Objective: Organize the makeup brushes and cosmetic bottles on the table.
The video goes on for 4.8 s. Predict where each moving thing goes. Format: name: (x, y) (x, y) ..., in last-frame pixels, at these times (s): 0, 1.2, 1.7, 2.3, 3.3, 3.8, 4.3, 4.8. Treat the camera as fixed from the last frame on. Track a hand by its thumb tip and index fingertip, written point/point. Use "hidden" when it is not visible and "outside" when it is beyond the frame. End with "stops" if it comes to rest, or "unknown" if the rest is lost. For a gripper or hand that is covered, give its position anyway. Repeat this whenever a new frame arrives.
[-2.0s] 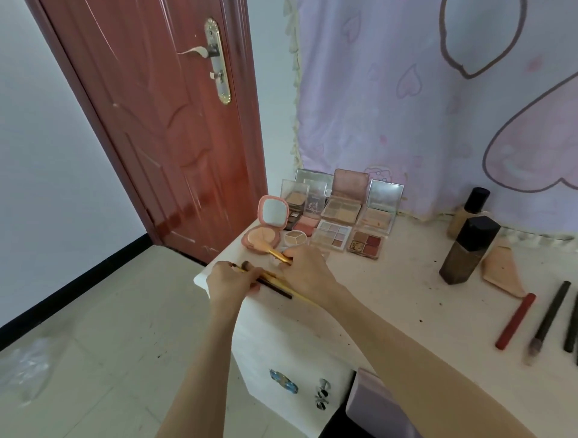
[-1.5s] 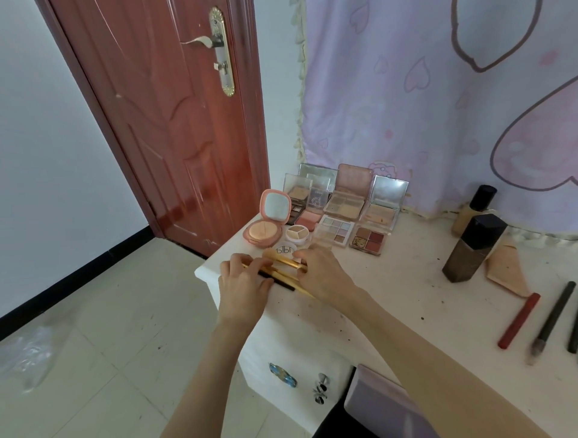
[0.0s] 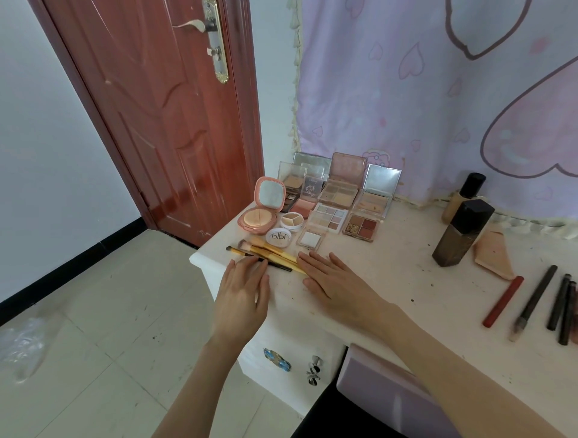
brown pump foundation bottle: (454, 245) (454, 245) (471, 233) (494, 229) (475, 229) (480, 232) (434, 207) (428, 198)
black angular bottle cap: (472, 217) (472, 217) (464, 206) (474, 203) (452, 206) (394, 178) (390, 193) (404, 196)
left hand: (263, 274)/(264, 264) (467, 221)/(470, 187) (476, 197)/(490, 182) (490, 179)/(480, 191) (467, 185)/(458, 193) (397, 159)/(398, 168) (393, 193)/(382, 185) (405, 201)/(395, 194)
right hand: (302, 275)/(294, 252) (461, 252)/(480, 243) (450, 237)/(462, 232) (469, 224)/(468, 216) (451, 221)/(457, 215) (450, 234)/(468, 239) (428, 189)/(434, 191) (428, 196)/(440, 182)

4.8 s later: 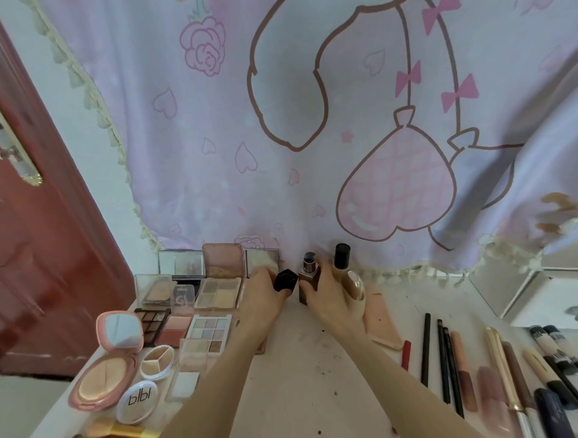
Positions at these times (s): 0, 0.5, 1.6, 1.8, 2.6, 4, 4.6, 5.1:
brown pump foundation bottle: (308, 280) (307, 272) stops
cream oval cosmetic bottle: (353, 300) (353, 300) (353, 300) (356, 301) (390, 300) (428, 357) (459, 362) (444, 355)
small cream and silver cap: (354, 284) (354, 284) (354, 284) (355, 285) (377, 267) (381, 325) (406, 332) (399, 325)
left hand: (288, 286)/(276, 281) (285, 280)/(283, 270) (308, 306)/(304, 286) (330, 331)/(324, 308) (323, 333)/(324, 309) (371, 295)/(373, 283) (417, 352)/(431, 324) (407, 330)/(409, 323)
right hand: (306, 279)/(314, 258) (308, 281)/(310, 262) (337, 303)/(333, 298) (352, 304)/(368, 298) (381, 290)/(376, 287) (414, 347)/(406, 344) (447, 334)/(419, 346) (434, 347)/(411, 334)

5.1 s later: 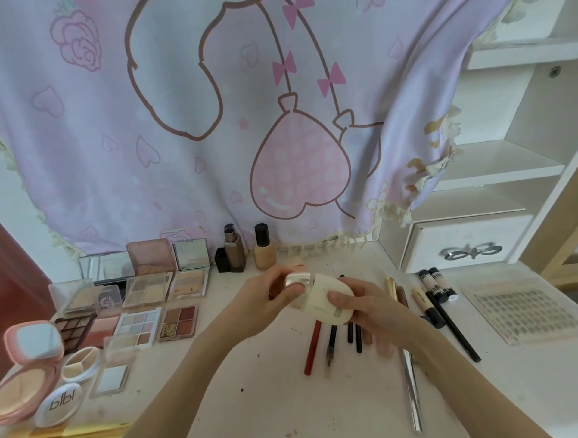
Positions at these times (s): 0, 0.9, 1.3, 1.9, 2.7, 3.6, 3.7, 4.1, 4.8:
cream oval cosmetic bottle: (328, 300) (357, 241) (354, 241) stops
small cream and silver cap: (297, 284) (334, 248) (343, 251) (339, 247) (338, 249) (338, 253) stops
left hand: (304, 287)/(304, 281) (336, 246)/(330, 253) (336, 252)/(334, 245) (340, 252)/(339, 249) (332, 256)/(339, 240) (327, 254)/(333, 245) (328, 253)/(332, 253) (328, 246)/(329, 233) (258, 230)/(271, 223)
right hand: (324, 296)/(315, 291) (354, 245)/(365, 236) (356, 248)/(360, 241) (355, 250)/(355, 243) (354, 247)/(357, 243) (357, 248)/(361, 248) (355, 248)/(360, 248) (359, 246)/(361, 242) (262, 258)/(270, 252)

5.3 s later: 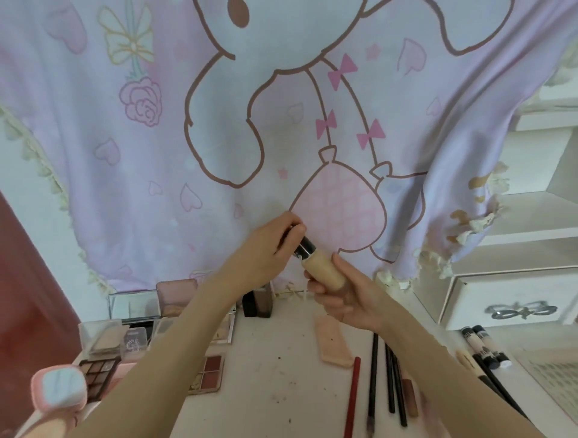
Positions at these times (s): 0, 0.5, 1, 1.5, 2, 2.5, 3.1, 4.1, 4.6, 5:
beige foundation bottle: (324, 270) (317, 297) (327, 324) (336, 325) (339, 326) (323, 329) (320, 336) (322, 341) (327, 338) (325, 321)
black round cap with applicator wand: (302, 246) (289, 284) (295, 290) (302, 286) (304, 292) (296, 278) (294, 277) (279, 277) (254, 308) (268, 326)
left hand: (301, 225)/(303, 235) (294, 239)/(274, 271) (310, 259)/(296, 275) (302, 288)/(322, 276) (296, 288)/(317, 284) (299, 255)/(305, 257) (296, 253)/(306, 253) (273, 256)/(283, 253) (237, 303)/(249, 298) (256, 329)/(264, 324)
right hand: (326, 256)/(299, 277) (298, 317)/(313, 287) (323, 331)/(317, 330) (334, 329)/(322, 332) (334, 329)/(321, 333) (316, 342)/(308, 314) (313, 345)/(310, 318) (312, 351)/(311, 324) (319, 348)/(316, 321) (317, 330)/(316, 306)

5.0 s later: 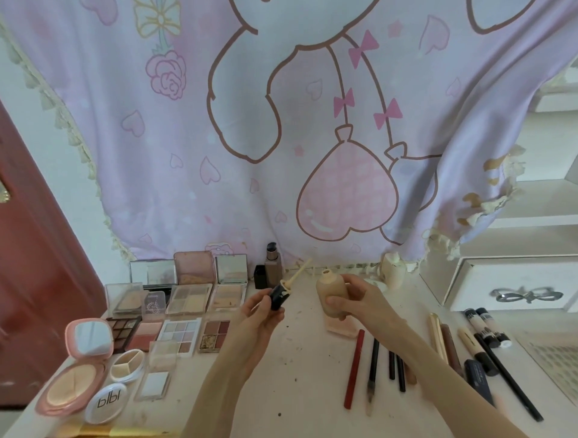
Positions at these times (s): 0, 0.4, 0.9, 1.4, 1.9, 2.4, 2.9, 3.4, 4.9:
beige foundation bottle: (332, 294) (325, 297) (331, 296) (332, 301) (330, 307) (313, 333) (295, 354) (293, 370) (289, 361)
black round cap with applicator wand: (278, 295) (275, 269) (272, 273) (266, 255) (283, 256) (267, 259) (258, 284) (313, 275) (291, 318)
left hand: (268, 297)/(276, 292) (262, 264)/(271, 259) (260, 266)/(267, 259) (253, 247)/(262, 237) (276, 245)/(288, 236) (256, 249)/(268, 240) (250, 279)/(249, 255) (316, 268)/(324, 236) (296, 357)/(292, 335)
right hand: (325, 301)/(324, 279) (318, 304)/(317, 283) (323, 302)/(322, 280) (324, 307)/(325, 284) (322, 313)/(323, 289) (304, 340)/(308, 315) (290, 365)/(289, 335) (317, 284)/(310, 264) (285, 326)/(287, 317)

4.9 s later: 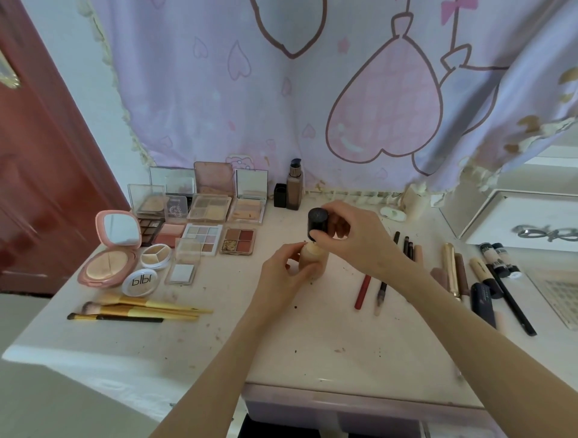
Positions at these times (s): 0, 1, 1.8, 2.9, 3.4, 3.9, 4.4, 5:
beige foundation bottle: (312, 260) (314, 259) (314, 260) (306, 208) (320, 198) stops
black round cap with applicator wand: (318, 223) (324, 204) (342, 200) (373, 195) (345, 198) (344, 201) (332, 204) (332, 204)
left hand: (315, 264)/(312, 245) (316, 262)/(310, 242) (316, 262)/(310, 241) (309, 211)/(302, 196) (324, 202)/(315, 191) (324, 200)/(312, 190) (321, 201)/(310, 192) (309, 206)/(302, 194)
right hand: (311, 230)/(314, 222) (316, 209)/(321, 201) (335, 203)/(336, 194) (369, 200)/(368, 187) (339, 203)/(342, 192) (340, 205)/(342, 195) (329, 207)/(331, 203) (358, 209)/(347, 202)

